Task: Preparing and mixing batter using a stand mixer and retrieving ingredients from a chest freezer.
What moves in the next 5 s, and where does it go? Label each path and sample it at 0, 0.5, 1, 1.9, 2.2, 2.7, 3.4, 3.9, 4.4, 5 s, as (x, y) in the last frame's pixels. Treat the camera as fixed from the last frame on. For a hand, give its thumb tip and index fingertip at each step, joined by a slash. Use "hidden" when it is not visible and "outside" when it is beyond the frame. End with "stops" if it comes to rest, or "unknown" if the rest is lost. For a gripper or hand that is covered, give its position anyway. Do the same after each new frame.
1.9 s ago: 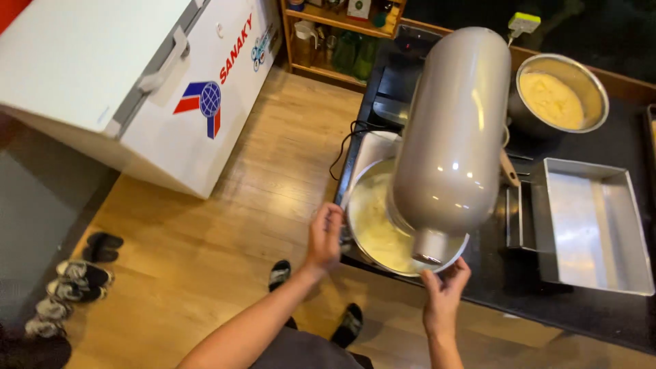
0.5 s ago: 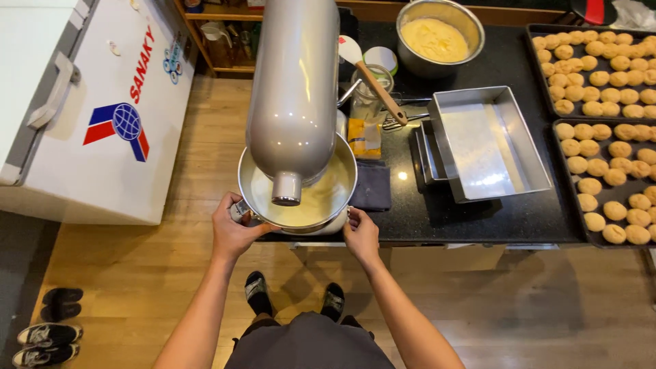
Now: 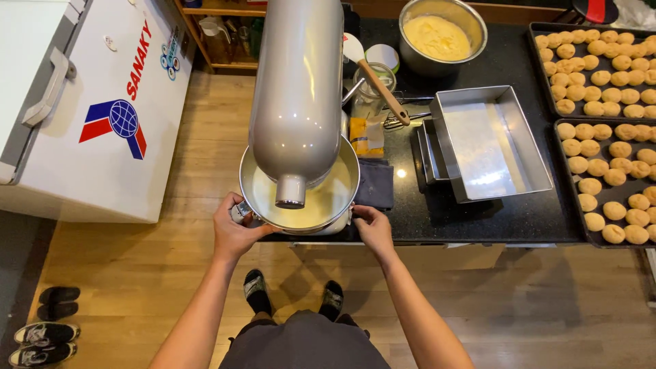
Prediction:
right hand: (357, 219)/(356, 206) (361, 207)/(364, 189) (363, 216)/(369, 195) (356, 206)/(356, 196) (350, 206)/(347, 199) (351, 196)/(344, 193) (367, 170)/(356, 164) (370, 172)/(354, 165) (346, 132)/(340, 133) (344, 126)/(334, 127)

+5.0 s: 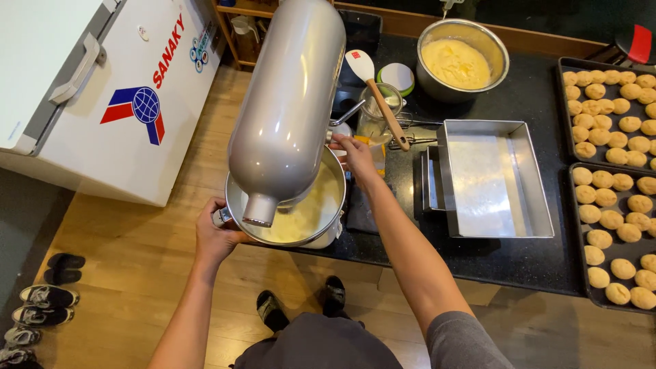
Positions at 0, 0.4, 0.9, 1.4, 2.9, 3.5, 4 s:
left hand: (257, 229)/(236, 207) (258, 230)/(235, 209) (258, 232)/(235, 211) (263, 232)/(239, 212) (183, 166)/(210, 162) (180, 157)/(214, 141) (185, 159)/(219, 148)
right hand: (342, 138)/(334, 137) (340, 133)/(331, 137) (335, 129)/(332, 139) (345, 145)/(336, 146) (347, 163)/(348, 159) (357, 147)/(343, 146) (352, 152)/(338, 149)

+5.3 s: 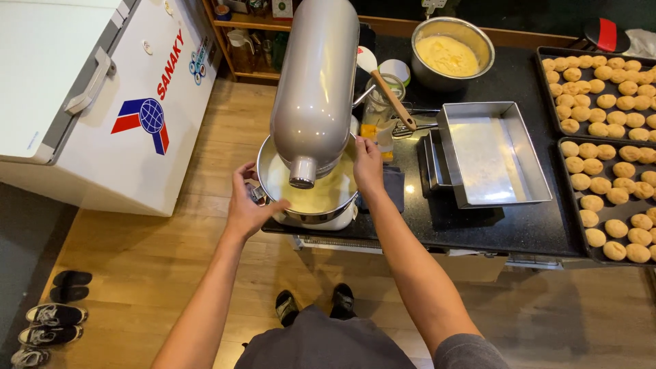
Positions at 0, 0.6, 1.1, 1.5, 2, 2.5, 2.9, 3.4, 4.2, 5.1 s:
left hand: (278, 194)/(252, 164) (301, 219)/(263, 161) stops

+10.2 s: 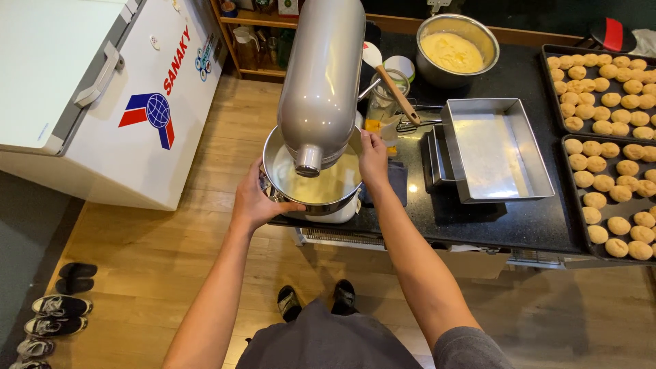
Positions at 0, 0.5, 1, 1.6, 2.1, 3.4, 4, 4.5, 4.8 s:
left hand: (304, 208)/(269, 153) (250, 146)/(254, 119) (271, 104)/(301, 109) (277, 105)/(306, 119) (275, 108)/(310, 109) (275, 109)/(309, 116) (275, 109)/(308, 111) stops
right hand: (366, 131)/(355, 133) (367, 130)/(355, 132) (371, 113)/(348, 119) (375, 119)/(349, 128) stops

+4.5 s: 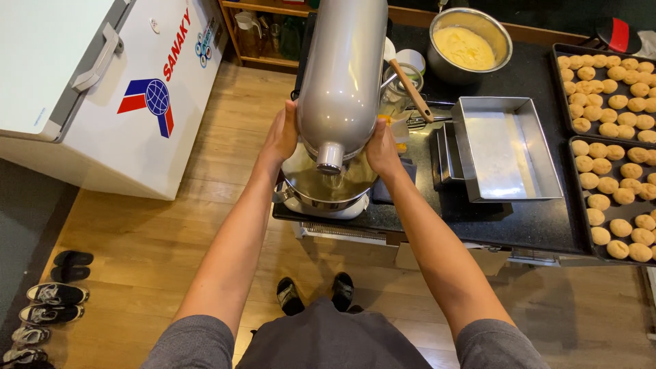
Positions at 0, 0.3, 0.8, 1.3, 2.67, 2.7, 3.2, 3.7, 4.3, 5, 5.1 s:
left hand: (285, 102)/(316, 108) (285, 102)/(316, 104) (284, 102)/(315, 103) (285, 102)/(314, 105) (285, 103)/(312, 97) stops

